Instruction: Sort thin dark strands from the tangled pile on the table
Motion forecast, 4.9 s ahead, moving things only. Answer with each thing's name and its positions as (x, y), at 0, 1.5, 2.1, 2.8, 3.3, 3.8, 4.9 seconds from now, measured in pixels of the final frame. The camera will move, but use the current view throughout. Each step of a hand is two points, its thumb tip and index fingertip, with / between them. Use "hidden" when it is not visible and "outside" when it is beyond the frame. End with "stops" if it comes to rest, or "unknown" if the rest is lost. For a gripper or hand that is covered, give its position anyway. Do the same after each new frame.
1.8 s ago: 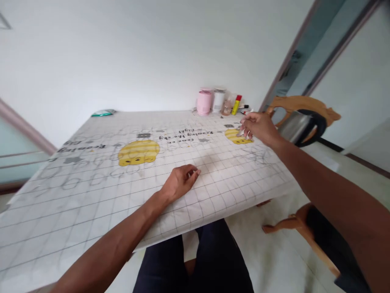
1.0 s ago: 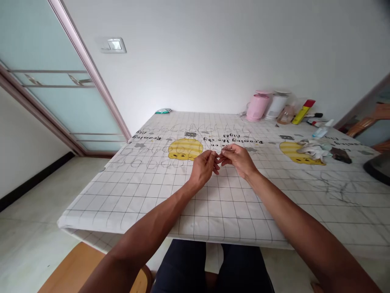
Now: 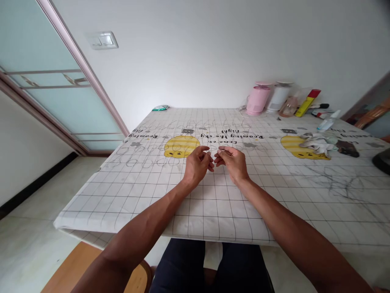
thin dark strand: (213, 155) (213, 154) (213, 155) (215, 155) (214, 156) (213, 155) (221, 165)
left hand: (212, 152)/(211, 150) (211, 158)/(215, 155) (209, 161)/(216, 158) (211, 160)/(215, 153) (210, 159)/(214, 165) (210, 157)/(214, 161) (221, 169)/(220, 171)
right hand: (217, 149)/(219, 148) (219, 157)/(211, 155) (221, 159)/(213, 160) (220, 157)/(220, 164) (217, 158)/(217, 160) (217, 156)/(213, 157) (229, 143)/(224, 144)

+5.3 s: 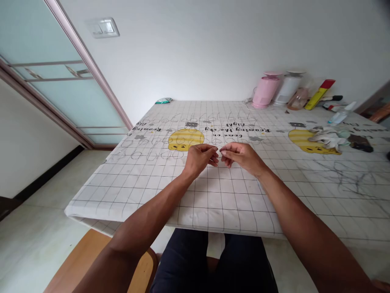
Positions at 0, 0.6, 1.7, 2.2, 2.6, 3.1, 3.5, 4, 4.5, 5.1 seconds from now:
thin dark strand: (219, 151) (219, 148) (202, 163) (210, 159) hidden hidden hidden hidden hidden hidden
thin dark strand: hidden hidden hidden hidden hidden hidden (342, 175) (368, 177) (376, 179) outside
left hand: (218, 148)/(218, 152) (218, 143)/(218, 150) (254, 198)/(239, 201) (251, 195)/(235, 198) (248, 188)/(230, 193) (246, 185)/(229, 190) (244, 186)/(229, 191) stops
right hand: (223, 150)/(221, 153) (222, 148)/(221, 151) (204, 158)/(204, 157) (211, 159)/(217, 163) (347, 156)/(343, 158) (331, 173)/(345, 179) (345, 178)/(347, 181) (382, 174)/(377, 177) outside outside

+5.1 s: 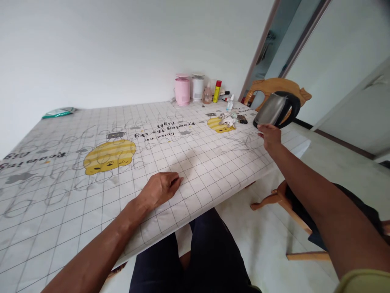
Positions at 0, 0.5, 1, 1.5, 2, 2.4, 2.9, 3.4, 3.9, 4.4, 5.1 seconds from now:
thin dark strand: (256, 132) (243, 122) (193, 164) (200, 146) (149, 149) (143, 147) (147, 152) (149, 158) (149, 155) (149, 151) (150, 152)
left hand: (182, 178)/(173, 188) (180, 175)/(175, 184) (162, 160)/(160, 142) (152, 152)/(157, 154) (144, 147)/(153, 152) (138, 145)/(146, 150) (141, 146)/(142, 149) (146, 153)/(144, 149) (142, 151)/(141, 148) (145, 154)/(145, 149) (148, 158)/(151, 151)
right hand: (258, 126)/(260, 125) (246, 115)/(248, 115) (195, 162)/(198, 164) (204, 140)/(204, 150) (146, 145)/(151, 154) (145, 143)/(147, 149) (150, 149)/(153, 147) (152, 152)/(149, 148) (152, 150)/(151, 146) (160, 154)/(152, 148) (159, 154)/(151, 151)

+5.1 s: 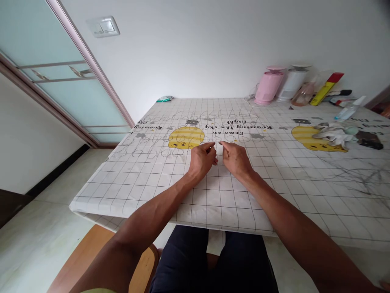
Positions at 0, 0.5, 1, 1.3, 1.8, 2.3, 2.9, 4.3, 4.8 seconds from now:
thin dark strand: (217, 144) (218, 145) (218, 146) (220, 147) (222, 150) (225, 149) (224, 150) (220, 143) (222, 143)
left hand: (215, 149)/(218, 144) (215, 151)/(218, 143) (219, 152)/(220, 145) (219, 148)/(222, 153) (220, 155)/(218, 165) (224, 150)/(224, 153) (227, 153)/(226, 157) (218, 142)/(219, 144) (216, 141)/(218, 144)
right hand: (225, 149)/(217, 144) (226, 151)/(217, 147) (226, 151)/(218, 149) (223, 148)/(219, 152) (228, 136)/(227, 144) (241, 125)/(232, 135) (226, 145)/(227, 143) (223, 141)/(219, 152) (228, 139)/(223, 153)

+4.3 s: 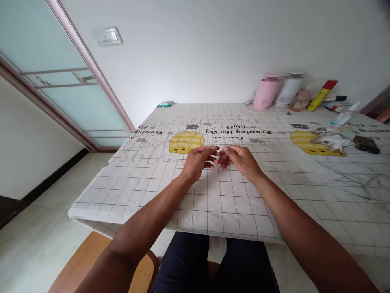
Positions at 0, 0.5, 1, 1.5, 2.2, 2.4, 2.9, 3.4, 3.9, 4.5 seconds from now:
thin dark strand: (221, 148) (222, 149) (220, 152) (222, 150) (222, 154) (214, 154) (215, 154) (214, 156) hidden hidden
left hand: (218, 147)/(219, 149) (217, 146)/(219, 149) (216, 148)/(218, 156) (213, 139)/(214, 150) (246, 189)/(235, 195) (247, 191)/(236, 196) (245, 189)/(235, 195) (244, 190)/(234, 194) (244, 186)/(229, 193) (243, 185)/(228, 191)
right hand: (224, 147)/(220, 157) (228, 144)/(224, 158) (222, 152)/(227, 166) (228, 147)/(231, 162) (224, 151)/(231, 160) (217, 151)/(224, 160) (218, 149)/(226, 159) (221, 150)/(225, 154) (314, 155)/(311, 158) (361, 182)/(348, 180)

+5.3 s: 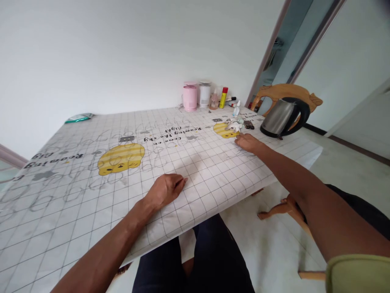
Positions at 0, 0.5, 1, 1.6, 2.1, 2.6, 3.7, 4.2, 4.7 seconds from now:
thin dark strand: (236, 143) (253, 124) (198, 133) (164, 148) (167, 148) (165, 157) (159, 156) (160, 161) (161, 158)
left hand: (186, 180)/(176, 190) (185, 179)/(176, 190) (173, 166)/(170, 154) (157, 152)/(163, 157) (169, 160)/(164, 151) (168, 160)/(171, 161) (152, 151)/(151, 155) (155, 157)/(155, 157) (156, 159)/(159, 156)
right hand: (239, 143)/(238, 146) (257, 119)/(255, 119) (198, 124)/(203, 126) (164, 139)/(169, 142) (170, 142)/(170, 148) (163, 150)/(165, 156) (158, 150)/(164, 160) (161, 154)/(161, 157) (163, 159)/(162, 154)

